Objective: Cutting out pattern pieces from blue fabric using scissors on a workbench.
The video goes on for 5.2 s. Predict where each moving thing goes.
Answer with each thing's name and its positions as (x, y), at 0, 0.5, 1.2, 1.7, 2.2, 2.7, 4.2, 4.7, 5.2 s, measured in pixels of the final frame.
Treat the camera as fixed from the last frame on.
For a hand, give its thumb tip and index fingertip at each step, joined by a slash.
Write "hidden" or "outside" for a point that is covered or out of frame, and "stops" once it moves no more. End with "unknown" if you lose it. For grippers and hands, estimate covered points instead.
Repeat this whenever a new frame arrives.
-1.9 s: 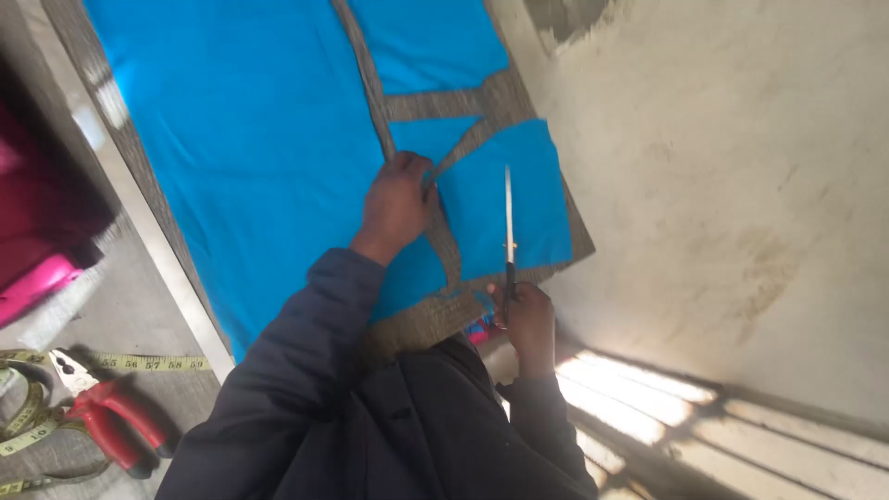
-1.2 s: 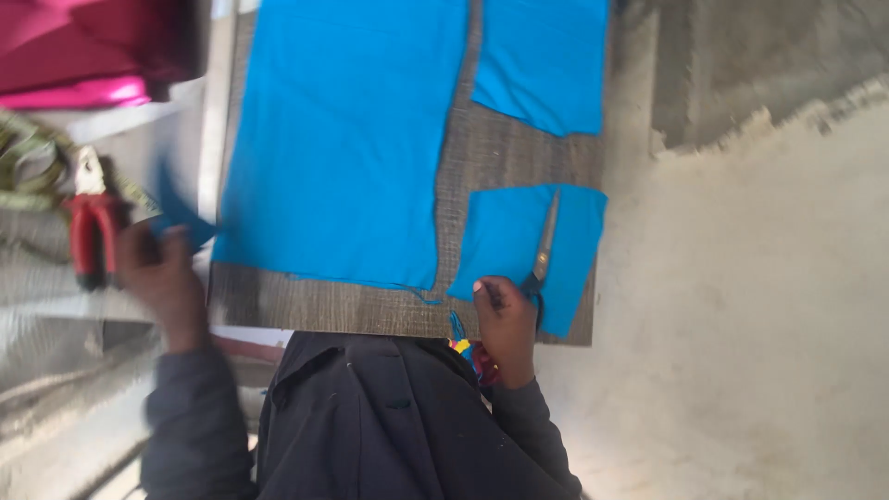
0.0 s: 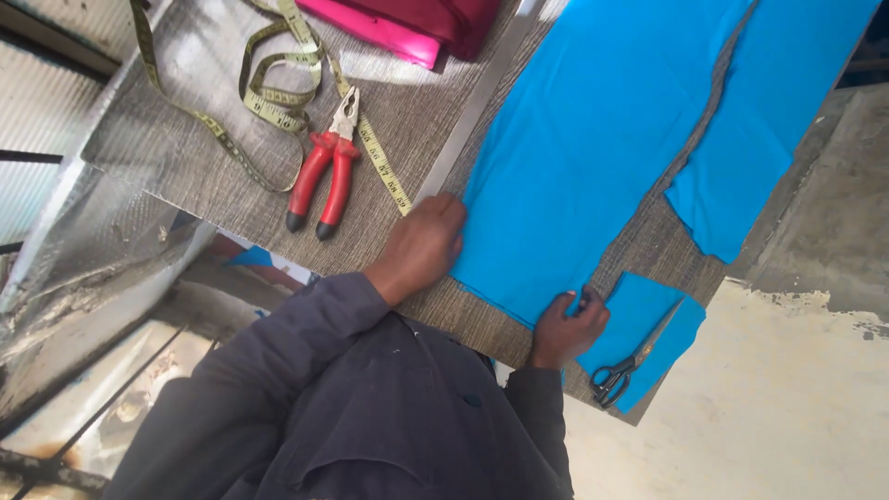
large blue fabric pattern piece: (597, 139) (586, 114) (598, 117) (602, 100) (625, 92) (618, 94) (596, 120) (588, 129) (575, 136)
left hand: (459, 237)/(458, 221) (464, 244)/(470, 237) (457, 239)/(450, 240) (513, 246)/(513, 242) (590, 256)/(582, 259) (562, 235)/(541, 237) (495, 245)/(478, 250) (478, 252)/(455, 255) (453, 257)/(440, 263)
right hand: (574, 298)/(584, 291) (568, 297)/(577, 288) (566, 301)/(575, 292) (559, 321)/(535, 319) (586, 345)/(556, 308) (587, 328)/(584, 344) (611, 344)/(604, 342) (575, 346)/(578, 347) (567, 343)/(588, 350)

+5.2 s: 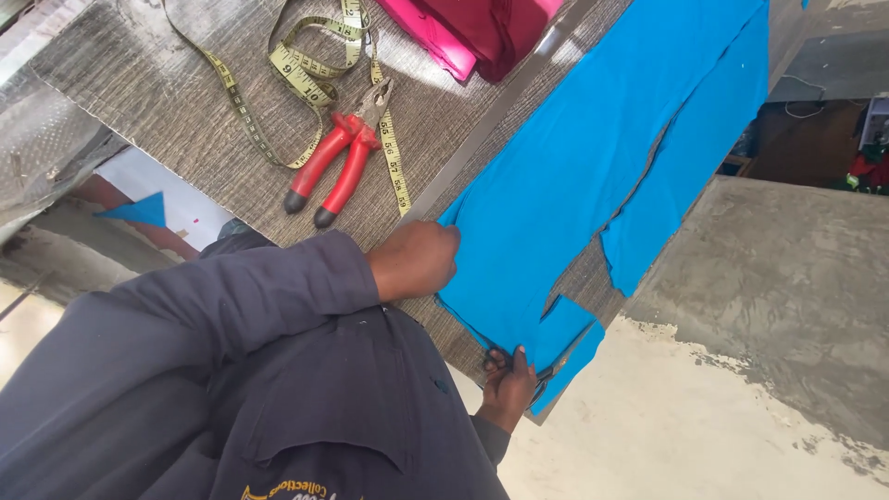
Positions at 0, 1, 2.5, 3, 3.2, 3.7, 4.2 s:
large blue fabric pattern piece: (563, 167) (547, 230) (570, 205) (564, 217) (570, 220) (578, 241) (579, 244)
thin blue fabric strip: hidden hidden (485, 335) (485, 335) (485, 335) (502, 350) (520, 352)
left hand: (448, 258)/(436, 262) (433, 242)/(415, 247) (444, 215)/(436, 219) (444, 215)/(435, 215) (446, 242)/(433, 239) (466, 254)/(458, 249) (457, 249)/(463, 242)
right hand: (522, 350)/(532, 357) (513, 358)/(517, 359) (520, 323)/(519, 315) (519, 325)/(519, 318) (517, 331)/(517, 323) (504, 345)/(496, 338) (484, 340)/(474, 329)

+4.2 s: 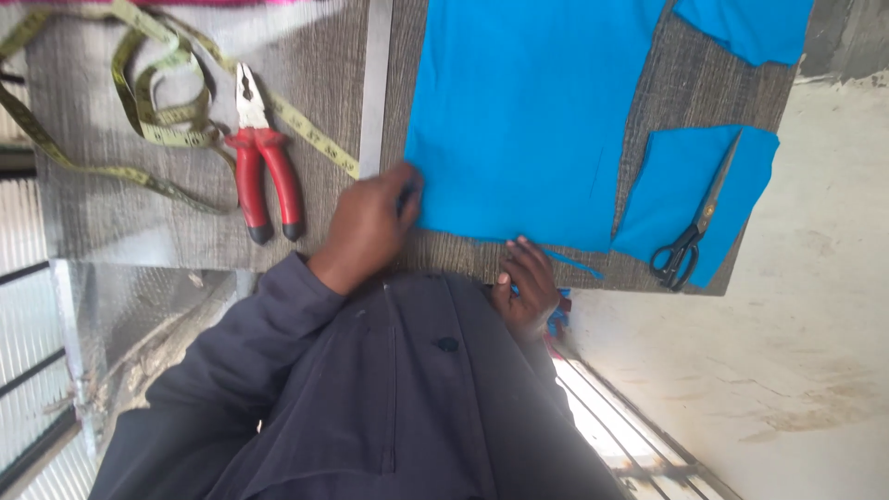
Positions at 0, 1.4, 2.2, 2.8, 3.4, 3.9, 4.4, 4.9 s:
large blue fabric pattern piece: (525, 111) (527, 117) (527, 89) (538, 48) (556, 127) (556, 127) (556, 127) outside
thin blue fabric strip: (567, 260) (630, 288) (630, 288) (630, 288) (630, 288) hidden hidden hidden
left hand: (413, 199)/(416, 188) (403, 202)/(403, 199) (488, 179)/(480, 111) (475, 236)/(491, 186) (480, 235)/(499, 230) (526, 208)/(533, 140) (512, 209)/(514, 140) outside
right hand: (504, 271)/(498, 262) (533, 241)/(555, 239) (576, 263)/(615, 258) (524, 225)/(580, 200) (559, 245)/(603, 230) (600, 274)/(632, 256) (561, 258)/(596, 242) (550, 245)/(579, 236)

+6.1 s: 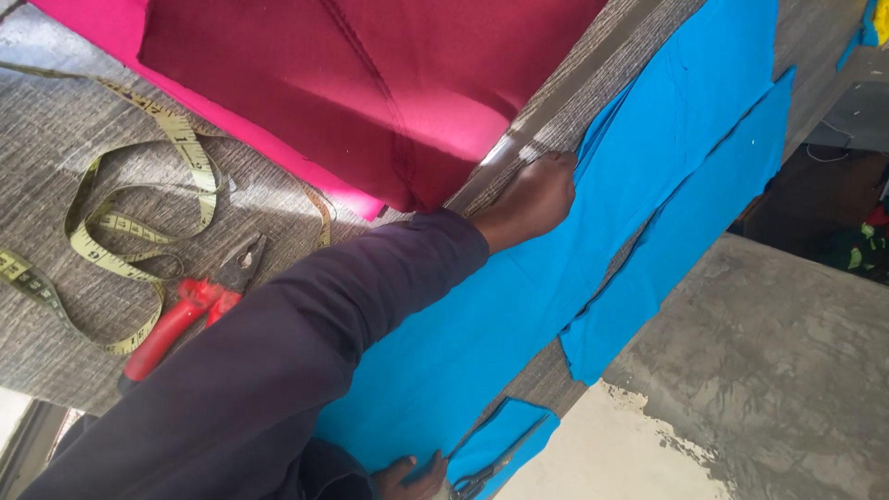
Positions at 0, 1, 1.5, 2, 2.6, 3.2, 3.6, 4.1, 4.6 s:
large blue fabric pattern piece: (535, 278) (560, 254) (567, 224) (568, 227) (579, 218) (585, 235) (588, 240) (600, 245) (604, 250)
left hand: (570, 198)/(568, 182) (584, 167)/(561, 162) (557, 143)/(548, 157) (589, 155)/(569, 156) (580, 145)/(573, 146) (590, 165)/(584, 155) stops

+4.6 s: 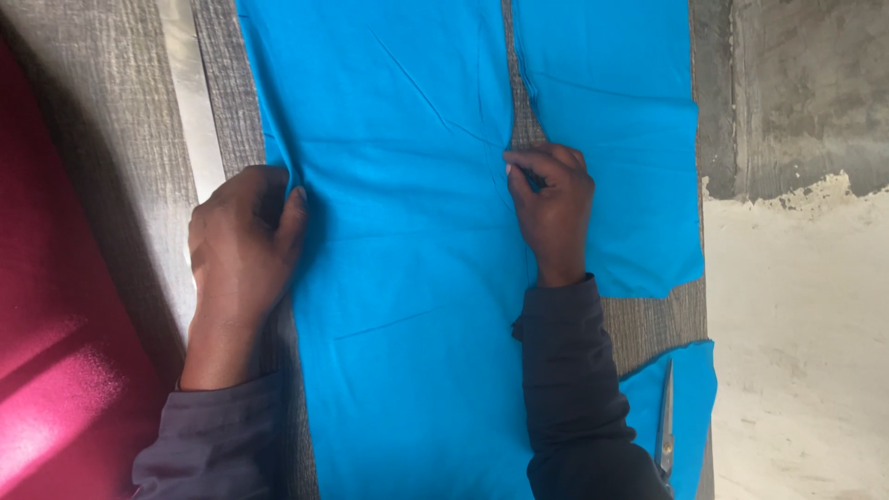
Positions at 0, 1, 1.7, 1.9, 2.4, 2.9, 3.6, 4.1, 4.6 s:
large blue fabric pattern piece: (410, 243) (408, 241) (405, 244) (403, 243) (403, 242) (403, 219) (398, 217) (429, 200) (422, 190)
left hand: (296, 191)/(286, 184) (293, 191)/(283, 184) (289, 189)/(282, 180) (291, 190)/(283, 182) (295, 194)/(286, 185) (286, 192)/(281, 174) (255, 209)/(258, 193) (279, 209)/(289, 185) (286, 215)/(231, 162)
right hand: (512, 164)/(505, 153) (506, 167)/(503, 164) (502, 173)/(514, 151) (506, 169)/(507, 160) (497, 171)/(493, 162) (517, 158)/(523, 158) (512, 153)/(518, 159) (510, 160)/(520, 149) (505, 166)/(519, 151)

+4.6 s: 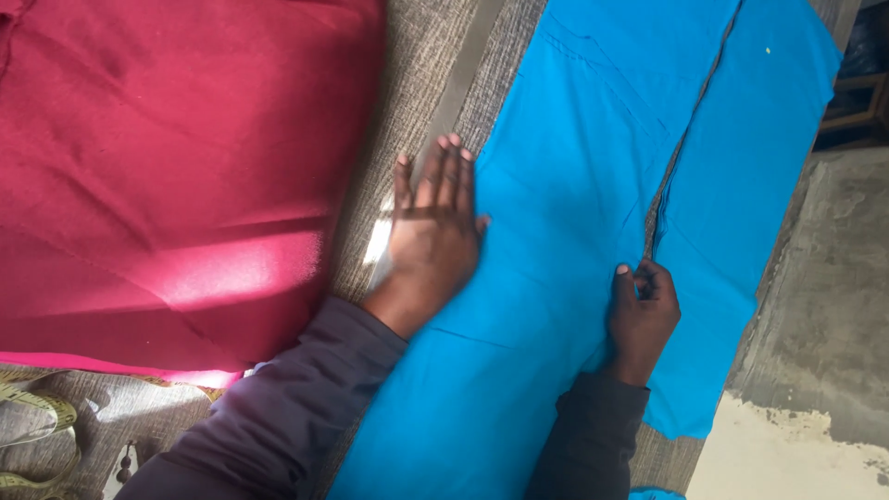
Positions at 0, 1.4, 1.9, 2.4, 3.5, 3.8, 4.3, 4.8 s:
large blue fabric pattern piece: (545, 250) (527, 267) (542, 255) (540, 220) (587, 155) (600, 169) (580, 182) (570, 177)
left hand: (487, 216)/(468, 158) (632, 319)/(626, 246) (583, 167)/(560, 92) (546, 23)/outside outside outside outside outside
right hand: (626, 269)/(640, 264) (627, 272)/(632, 272) (630, 277)/(629, 280) (618, 272)/(622, 275) (685, 91)/(694, 120) (729, 106)/(733, 147) (717, 104)/(722, 135) (684, 108)/(692, 140)

